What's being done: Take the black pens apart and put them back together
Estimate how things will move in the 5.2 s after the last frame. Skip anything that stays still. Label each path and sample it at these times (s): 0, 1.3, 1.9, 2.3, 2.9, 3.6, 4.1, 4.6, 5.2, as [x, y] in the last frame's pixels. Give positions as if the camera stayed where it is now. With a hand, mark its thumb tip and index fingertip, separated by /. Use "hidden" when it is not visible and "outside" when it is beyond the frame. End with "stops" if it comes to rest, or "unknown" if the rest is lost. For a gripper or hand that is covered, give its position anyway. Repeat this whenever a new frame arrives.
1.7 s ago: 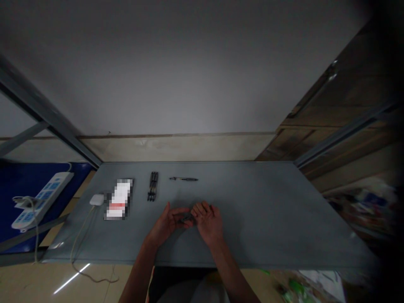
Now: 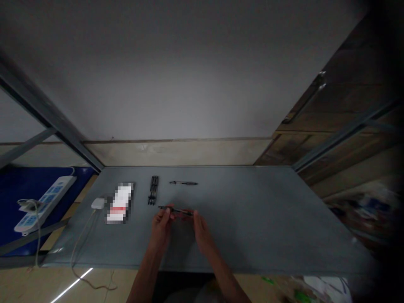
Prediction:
black pen: [176, 210] [162, 190] [160, 189] stops
black pen: [184, 183] [184, 183] [184, 183] [184, 183] [184, 183] [184, 182] [189, 197] [194, 218] [190, 201]
left hand: [170, 209]/[173, 205] [160, 201]/[160, 199] [159, 198]/[158, 201] [158, 197]/[157, 201] [158, 197]/[156, 202] [180, 185]/[183, 180] [184, 201]/[189, 195] [187, 220]/[193, 219] [186, 203]/[188, 203]
right hand: [195, 212]/[189, 216] [185, 216]/[180, 224] [185, 215]/[180, 224] [186, 214]/[181, 224] [186, 214]/[181, 224] [186, 214]/[181, 223] [196, 210]/[195, 202] unknown

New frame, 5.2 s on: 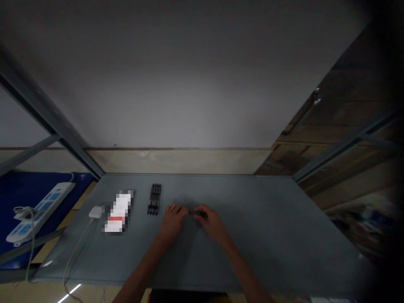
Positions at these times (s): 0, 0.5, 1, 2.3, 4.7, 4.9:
black pen: [191, 212] [190, 211] [191, 211] [180, 208] [188, 212] [188, 212]
left hand: [186, 213]/[188, 214] [187, 213]/[188, 213] [189, 215]/[189, 213] [177, 208]/[178, 212] [184, 213]/[184, 213] [184, 212]/[184, 213]
right hand: [195, 215]/[194, 212] [194, 214]/[191, 208] [194, 213]/[191, 207] [207, 206]/[203, 203] [203, 208]/[191, 211] [205, 206]/[191, 211]

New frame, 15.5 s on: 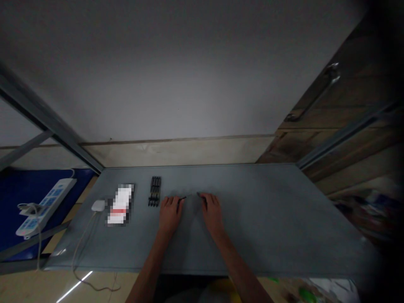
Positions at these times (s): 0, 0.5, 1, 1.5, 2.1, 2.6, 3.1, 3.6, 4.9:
black pen: [181, 199] [180, 198] [180, 197] [184, 199] [190, 203] [189, 205] [190, 205] [190, 207] [193, 199]
black pen barrel: [201, 197] [189, 203] [186, 211] [201, 196] hidden hidden hidden hidden hidden
left hand: [183, 201]/[181, 202] [181, 200]/[181, 201] [181, 200]/[179, 201] [185, 202]/[183, 203] [188, 206]/[186, 205] [187, 206]/[188, 204] [190, 209]/[191, 204] [191, 211]/[192, 206] [187, 200]/[189, 197]
right hand: [203, 199]/[198, 196] [191, 213]/[182, 207] [189, 210]/[187, 207] [206, 195]/[205, 193] [197, 201]/[196, 199] [193, 204]/[193, 208] [194, 204]/[195, 212] [193, 204]/[195, 214] [203, 200]/[200, 198]

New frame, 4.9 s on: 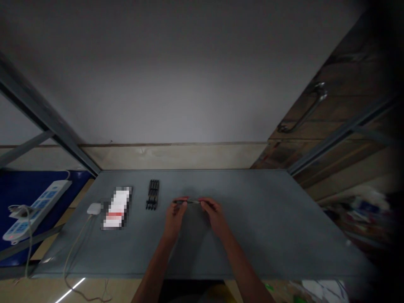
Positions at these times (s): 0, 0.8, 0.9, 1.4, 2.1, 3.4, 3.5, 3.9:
black pen: [191, 202] [213, 214] [213, 213] [214, 213] [214, 212] [206, 205] [204, 200] [198, 182]
left hand: [185, 203]/[188, 200] [128, 232]/[123, 224] [124, 235]/[117, 226] [122, 235]/[105, 224] [124, 219]/[109, 211] [176, 195]/[177, 188] [183, 189]/[187, 187] [181, 177]/[196, 177]
right hand: [201, 203]/[198, 201] [222, 195]/[222, 208] [223, 196]/[223, 209] [225, 196]/[223, 209] [225, 196]/[223, 209] [221, 194]/[219, 202] [219, 190]/[219, 199] [212, 175]/[213, 182]

